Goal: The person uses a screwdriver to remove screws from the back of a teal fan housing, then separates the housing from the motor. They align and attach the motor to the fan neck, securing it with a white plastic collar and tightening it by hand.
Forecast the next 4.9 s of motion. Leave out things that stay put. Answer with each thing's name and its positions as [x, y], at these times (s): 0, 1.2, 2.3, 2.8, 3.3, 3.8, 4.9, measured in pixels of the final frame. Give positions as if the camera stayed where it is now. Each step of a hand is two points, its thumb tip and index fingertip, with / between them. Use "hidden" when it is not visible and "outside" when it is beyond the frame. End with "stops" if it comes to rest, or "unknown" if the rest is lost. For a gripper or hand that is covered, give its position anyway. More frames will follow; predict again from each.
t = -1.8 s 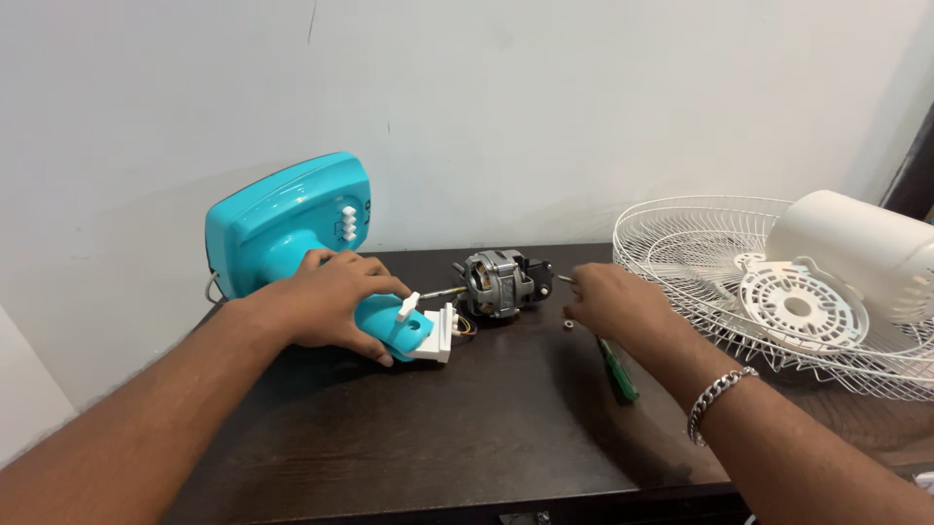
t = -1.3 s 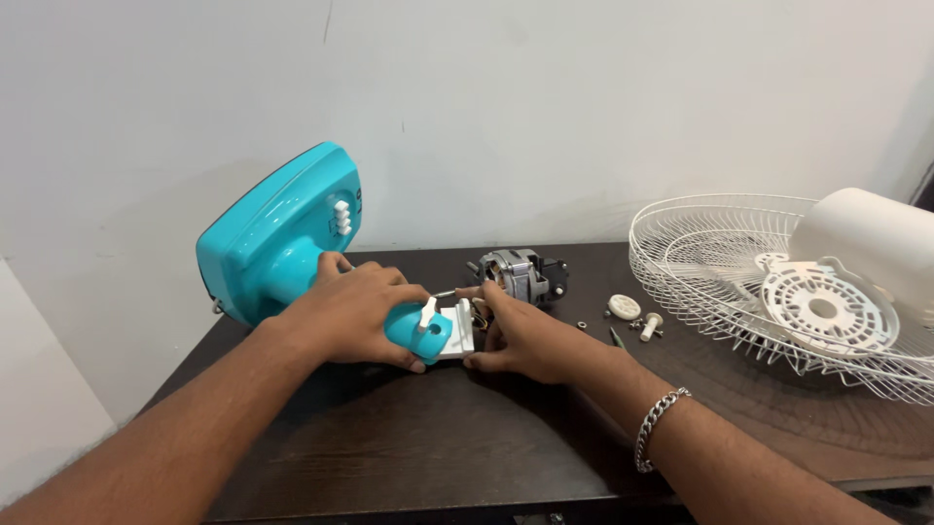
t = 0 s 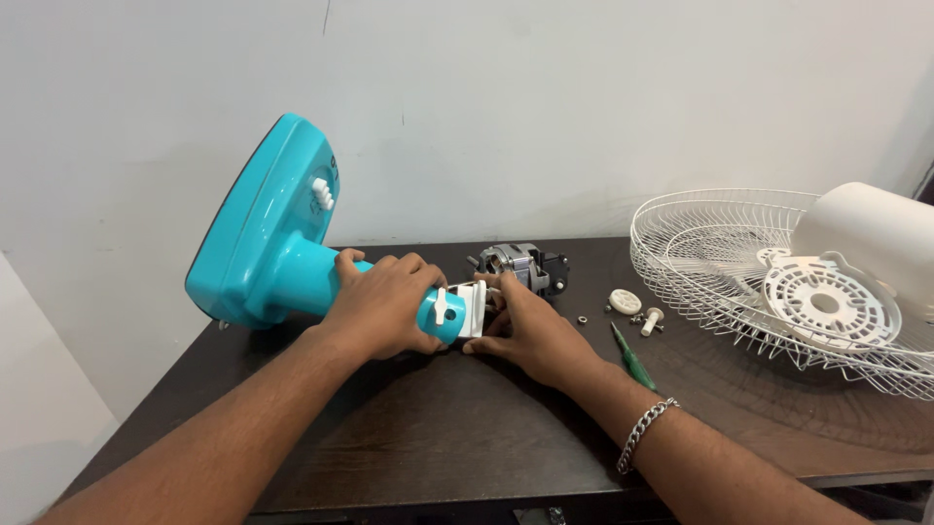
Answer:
teal fan base with neck: [292, 267] [293, 264] [292, 265] [297, 261] [293, 272] [280, 282] [259, 270]
white plastic neck bracket: [471, 309] [471, 312] [465, 294] [473, 305] [472, 310] [464, 313] [458, 323]
metal bolt: hidden [464, 297] [452, 318] [445, 325] hidden hidden hidden
left hand: [436, 358]/[439, 292] [444, 368]/[439, 292] [445, 369]/[440, 294] [435, 357]/[439, 292] [401, 333]/[435, 277] [457, 332]/[466, 330] [419, 268]/[452, 287]
right hand: [470, 348]/[482, 278] [472, 308]/[470, 294] [454, 321]/[477, 319] [452, 331]/[483, 284] [451, 342]/[488, 297] [458, 342]/[479, 299] [451, 351]/[450, 299]

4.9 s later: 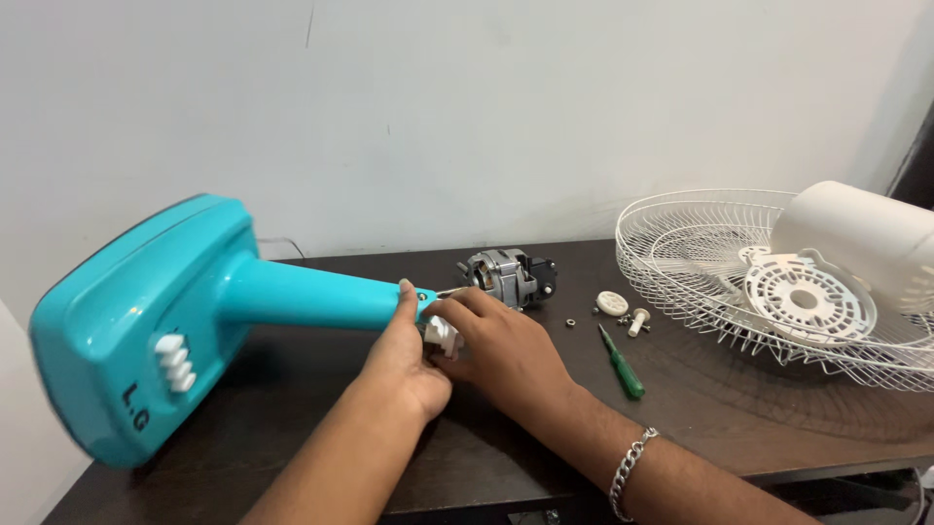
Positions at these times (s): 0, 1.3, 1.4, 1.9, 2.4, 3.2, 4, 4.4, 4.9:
teal fan base with neck: [238, 290] [273, 271] stops
small metal nut: [571, 322] [549, 321] [530, 306] [433, 291] hidden hidden [432, 285] hidden hidden
left hand: [401, 281]/[436, 298] [421, 287]/[445, 301] stops
right hand: [435, 362]/[432, 311] [552, 324]/[555, 316] [534, 304]/[538, 298] [442, 295]/[442, 289] stops

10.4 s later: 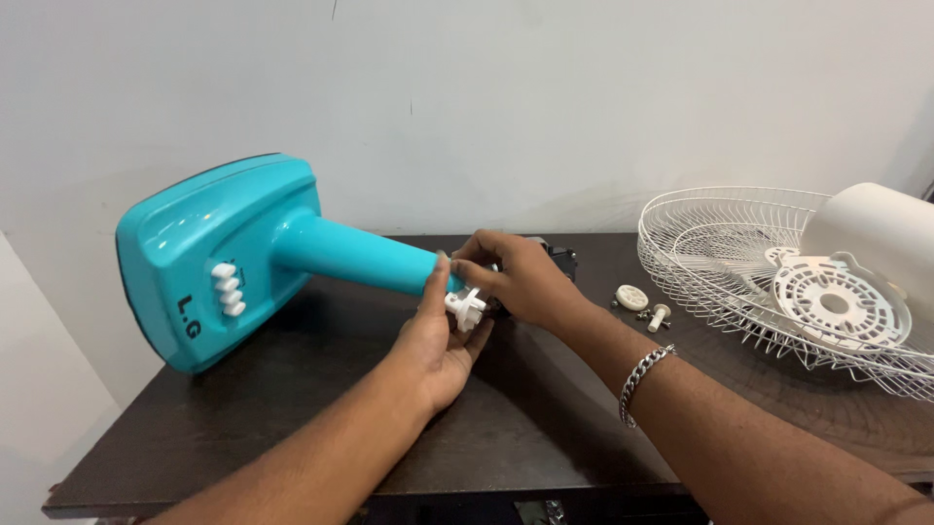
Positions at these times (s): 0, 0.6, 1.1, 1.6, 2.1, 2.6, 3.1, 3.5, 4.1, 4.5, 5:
teal fan base with neck: [296, 242] [290, 222] [297, 216] [299, 213] [297, 212] [293, 211] [294, 213] [305, 212] [338, 227] [339, 228] [352, 222]
white plastic neck bracket: [466, 308] [468, 305] [469, 304] [468, 304] [470, 302] [468, 300] [466, 301] [467, 301] [462, 286] [492, 292] [516, 269]
metal fan motor: [531, 264] [531, 264] [531, 264] [531, 264] [531, 264] [531, 264] [531, 264] [531, 264] [531, 264] [531, 264] [517, 279]
left hand: [437, 261]/[464, 279] [448, 260]/[470, 276] [442, 264]/[475, 267] [437, 261]/[474, 267] [439, 262]/[477, 269] [436, 259]/[474, 267] [438, 258]/[474, 268] [438, 253]/[476, 267] [409, 265]/[463, 288] [412, 317]/[422, 241] [425, 301]/[420, 241]
right hand: [459, 270]/[462, 264] [464, 269]/[462, 255] [466, 270]/[460, 255] [462, 264]/[467, 253] [458, 257]/[473, 250] [456, 258]/[471, 249] [457, 260]/[474, 254] [454, 260]/[461, 229] [460, 321]/[452, 263] [469, 317]/[475, 271] [497, 279]/[499, 262]

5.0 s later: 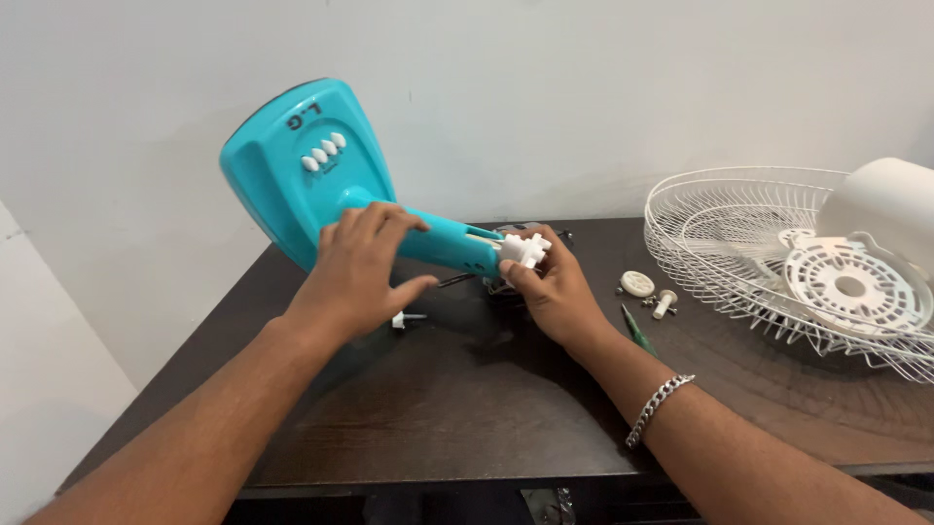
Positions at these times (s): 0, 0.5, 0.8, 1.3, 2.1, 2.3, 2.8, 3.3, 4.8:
teal fan base with neck: [349, 210] [336, 225] [304, 227] [265, 239] [258, 240] [253, 242] [262, 244] [262, 249] [292, 250]
white plastic neck bracket: [522, 252] [524, 256] [500, 250] [460, 264] [461, 270] [461, 266] [459, 282] [456, 299] [480, 290]
white wing knob screw: [401, 319] [401, 319] [401, 319] [401, 319] [401, 319] [405, 339] [449, 285] [433, 277] [452, 293]
left hand: [428, 289]/[421, 227] [434, 286]/[464, 226] [411, 289]/[440, 236] [368, 301]/[406, 247] [367, 305]/[403, 253] [372, 302]/[405, 242] [392, 316]/[412, 259] [393, 316]/[416, 260] [432, 339]/[447, 270]
right hand: [503, 264]/[505, 246] [510, 259]/[509, 237] [503, 248]/[508, 233] [500, 260]/[490, 250] [374, 363]/[389, 320] [380, 364]/[396, 343] [448, 276]/[436, 278] [434, 272]/[433, 266] [465, 355]/[489, 247]

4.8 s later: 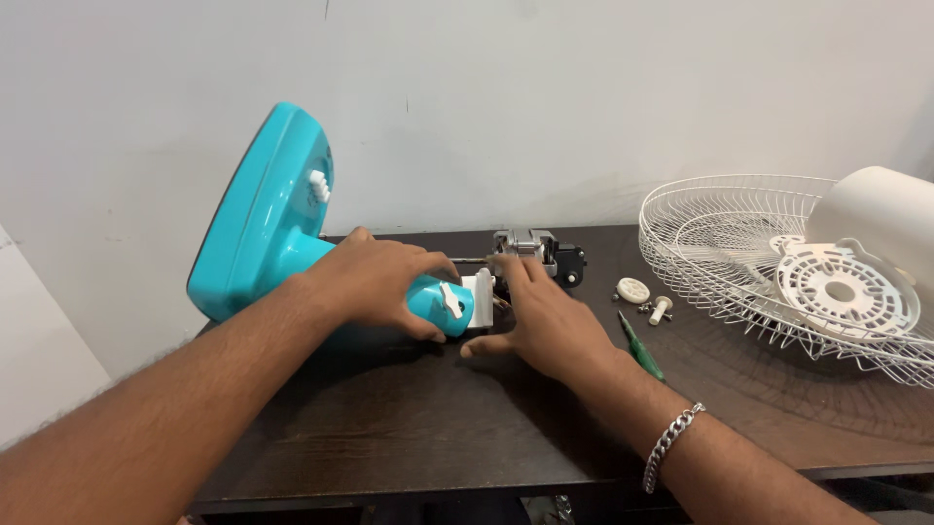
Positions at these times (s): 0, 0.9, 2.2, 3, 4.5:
teal fan base with neck: [295, 257] [306, 256] [304, 267] stops
white plastic neck bracket: [480, 298] [484, 305] hidden [491, 274] hidden
left hand: [432, 346]/[447, 277] [422, 339]/[431, 272] [420, 332]/[430, 259] [427, 334]/[435, 253] [429, 330]/[439, 250]
right hand: [465, 362]/[489, 255] [457, 314]/[441, 266] [463, 311]/[465, 282] [461, 322]/[505, 323] [455, 307]/[483, 302]

